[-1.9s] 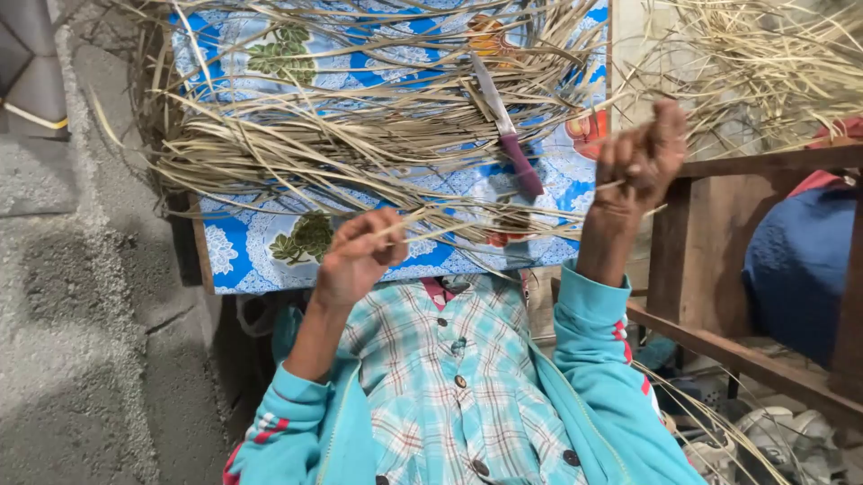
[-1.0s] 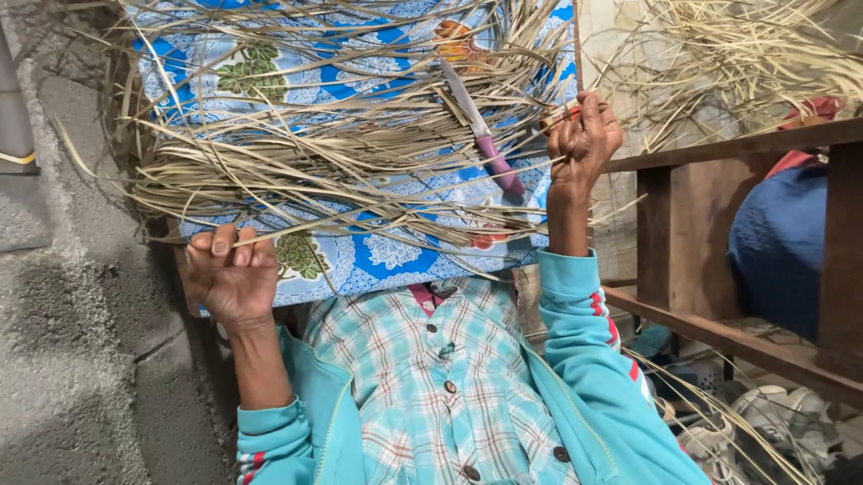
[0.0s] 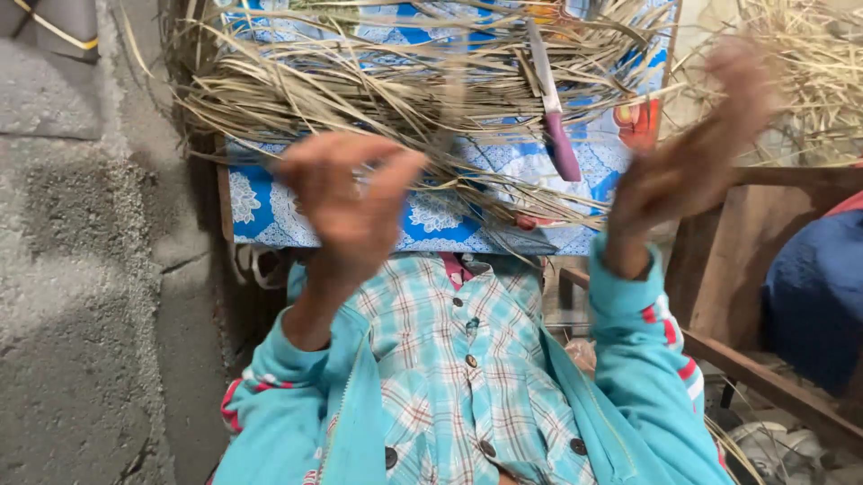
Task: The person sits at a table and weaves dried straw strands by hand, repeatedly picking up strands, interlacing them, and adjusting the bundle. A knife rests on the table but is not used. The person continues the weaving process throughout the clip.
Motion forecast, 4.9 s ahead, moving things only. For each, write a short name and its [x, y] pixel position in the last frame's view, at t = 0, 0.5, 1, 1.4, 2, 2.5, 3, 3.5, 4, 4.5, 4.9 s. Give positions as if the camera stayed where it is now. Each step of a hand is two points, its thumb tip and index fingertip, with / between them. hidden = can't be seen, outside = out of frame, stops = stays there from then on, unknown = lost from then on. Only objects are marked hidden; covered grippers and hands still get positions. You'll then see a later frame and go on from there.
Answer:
partly woven straw bundle: [445, 168] [444, 170] [439, 158] [441, 157] [432, 152] [429, 149] stops
single dried straw strand: [456, 101] [461, 180] [462, 170] [464, 172] [448, 177] [436, 181] [469, 167] hidden hidden hidden hidden
left hand: [397, 157]/[408, 157] [455, 195]/[448, 202] [456, 180]/[448, 179] [457, 177]/[451, 179] [446, 179]/[446, 177] [445, 172]/[445, 172] [449, 166]/[445, 168] [448, 165]/[446, 169] [455, 177]/[450, 173] stops
right hand: [636, 116]/[713, 87] [477, 186]/[478, 185] [464, 172]/[474, 170] [464, 168]/[473, 167] [453, 174]/[453, 169] [459, 190]/[456, 190] [464, 193]/[468, 191] [462, 177]/[465, 178] [460, 160]/[462, 175] [464, 173]/[460, 159] [465, 181]/[464, 169]

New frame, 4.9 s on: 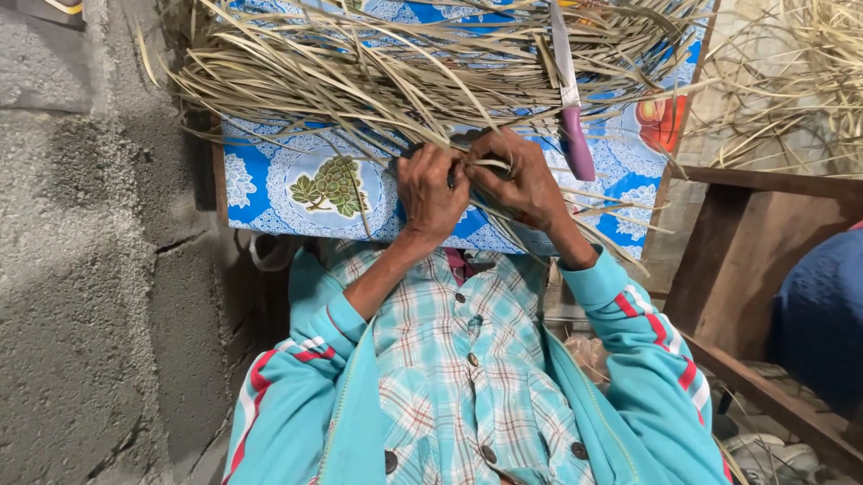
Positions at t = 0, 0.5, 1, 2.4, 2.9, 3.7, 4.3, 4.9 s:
partly woven straw bundle: [431, 136] [431, 138] [434, 137] [445, 143] [447, 155] [436, 137] [427, 133] [431, 143]
left hand: [457, 169]/[458, 164] [459, 165]/[461, 161] [460, 162]/[460, 160] [475, 170]/[472, 169] [493, 200]/[480, 191] [460, 116]/[471, 155] [449, 104]/[464, 149] outside/[348, 34]
right hand: [469, 175]/[469, 162] [471, 185]/[477, 179] [477, 170]/[485, 165] [472, 198]/[486, 174] [481, 173]/[491, 181] [483, 180]/[483, 217] [482, 191]/[484, 220] [494, 203]/[498, 233]

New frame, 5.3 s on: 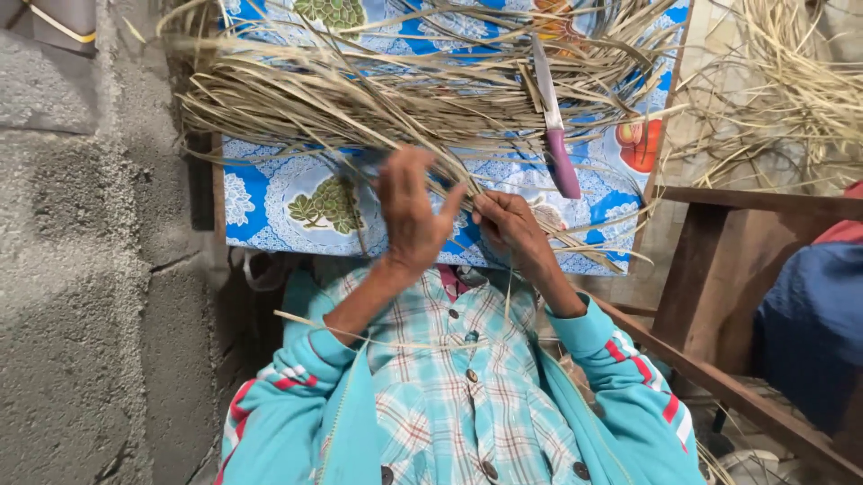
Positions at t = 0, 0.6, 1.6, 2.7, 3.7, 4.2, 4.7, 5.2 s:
partly woven straw bundle: [438, 159] [429, 158] [432, 178] [433, 177] [455, 174] stops
single dried straw strand: [431, 346] [431, 346] [522, 260] [698, 272] [632, 229] [588, 224] [592, 197] [500, 161]
left hand: [461, 178]/[425, 153] [462, 190]/[457, 190] [433, 228]/[433, 236] [422, 177]/[422, 180] [506, 315]/[507, 327] [477, 293]/[476, 295] [445, 284]/[442, 286] [481, 202]/[476, 194]
right hand: [477, 195]/[475, 222] [470, 198]/[472, 226] [592, 227]/[613, 190] [777, 281]/[773, 287] [795, 124]/[779, 148] [711, 76]/[708, 89] [732, 66]/[726, 80] [491, 207]/[491, 187]

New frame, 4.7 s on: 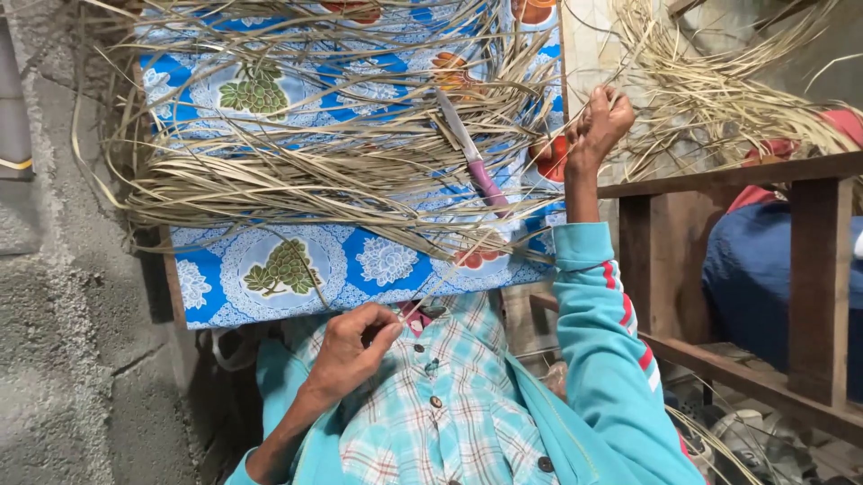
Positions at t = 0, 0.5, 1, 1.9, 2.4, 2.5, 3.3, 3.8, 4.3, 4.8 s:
partly woven straw bundle: [398, 224] [398, 224] [398, 224] [368, 213] [374, 217] [373, 217] [370, 221] [377, 220] [374, 222] [369, 225]
single dried straw strand: [492, 224] [410, 205] [386, 286] [304, 177] [285, 183] [285, 184] [356, 215] [407, 175] [407, 174] [443, 189]
left hand: [400, 326]/[398, 328] [414, 244]/[408, 238] [382, 262]/[384, 256] [409, 231]/[408, 228] [412, 235]/[407, 235] [410, 234]/[407, 234] [405, 234]/[407, 229] [412, 231]/[410, 233] stops
right hand: [601, 88]/[600, 100] [423, 247]/[418, 229] [414, 299]/[409, 296] [438, 219]/[435, 220] [427, 229]/[426, 225] [424, 224]/[421, 218] [415, 248]/[417, 246] [428, 238]/[433, 238] [426, 236]/[435, 240] [427, 232]/[423, 222]

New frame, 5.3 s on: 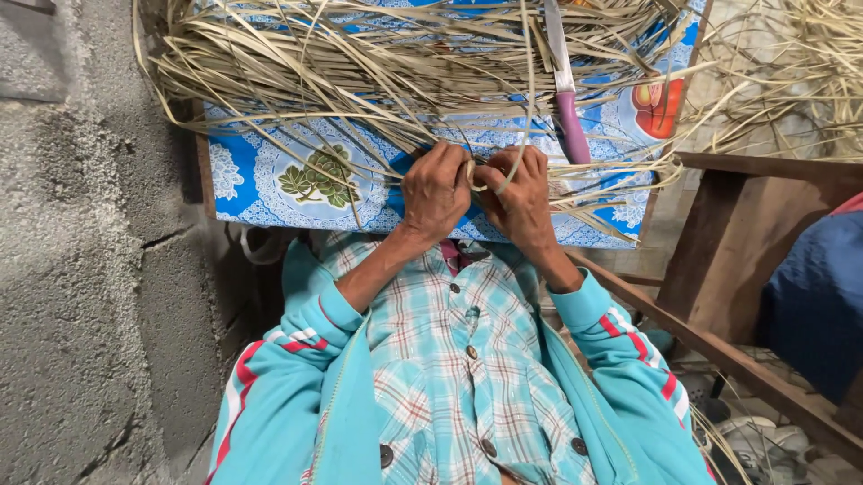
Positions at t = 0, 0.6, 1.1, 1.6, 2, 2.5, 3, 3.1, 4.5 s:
partly woven straw bundle: [426, 140] [424, 139] [428, 143] [435, 154] [426, 139] [403, 143] [405, 150] [406, 150] [412, 140]
single dried straw strand: [529, 115] [639, 166] hidden hidden hidden hidden hidden hidden hidden
left hand: [467, 161]/[468, 167] [461, 163]/[460, 168] [472, 153]/[469, 165] [493, 214]/[484, 163] [277, 68]/[294, 48] [467, 164]/[461, 156] [460, 160]/[458, 160] [460, 161]/[459, 162] [470, 153]/[460, 168]
right hand: [477, 183]/[477, 181] [747, 128]/[822, 113] [484, 191]/[485, 189] [490, 190]/[495, 192] [511, 177]/[516, 181] [474, 178]/[481, 161] [484, 170]/[472, 168] [482, 171]/[470, 168] [565, 127]/[546, 130]

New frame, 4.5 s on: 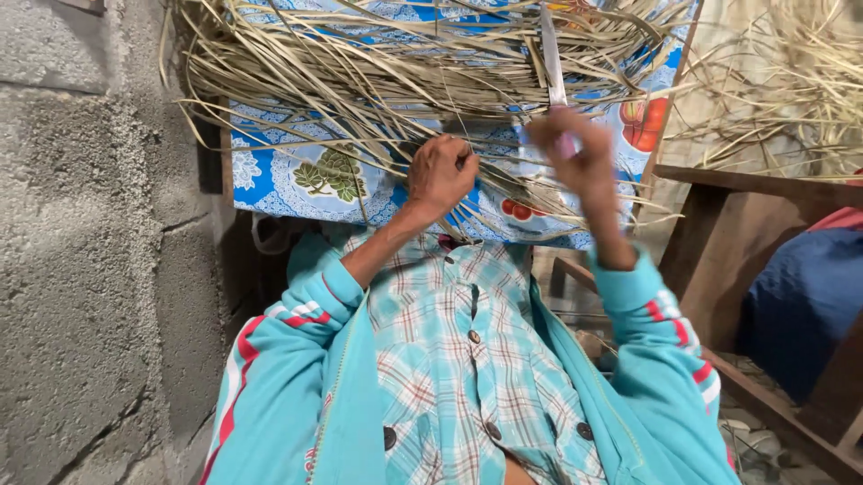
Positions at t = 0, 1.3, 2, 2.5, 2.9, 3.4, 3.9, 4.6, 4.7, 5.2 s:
partly woven straw bundle: [418, 143] [412, 137] [437, 139] [431, 127] [436, 113] [444, 121] [429, 126] [440, 129] stops
left hand: [470, 156]/[461, 170] [459, 150]/[458, 167] [498, 208]/[472, 203] [472, 109]/[494, 127] [468, 93]/[486, 127] [397, 7]/[427, 45] outside [440, 178]/[440, 185] [447, 175]/[449, 181] [445, 178]/[447, 187]
right hand: [554, 137]/[537, 138] [697, 126]/[756, 123] [502, 171]/[512, 172] [482, 186]/[493, 203] [482, 180]/[489, 220] [494, 206]/[501, 220] [486, 185]/[496, 181] [465, 193]/[470, 192] [471, 200]/[475, 201] [457, 191]/[463, 189]

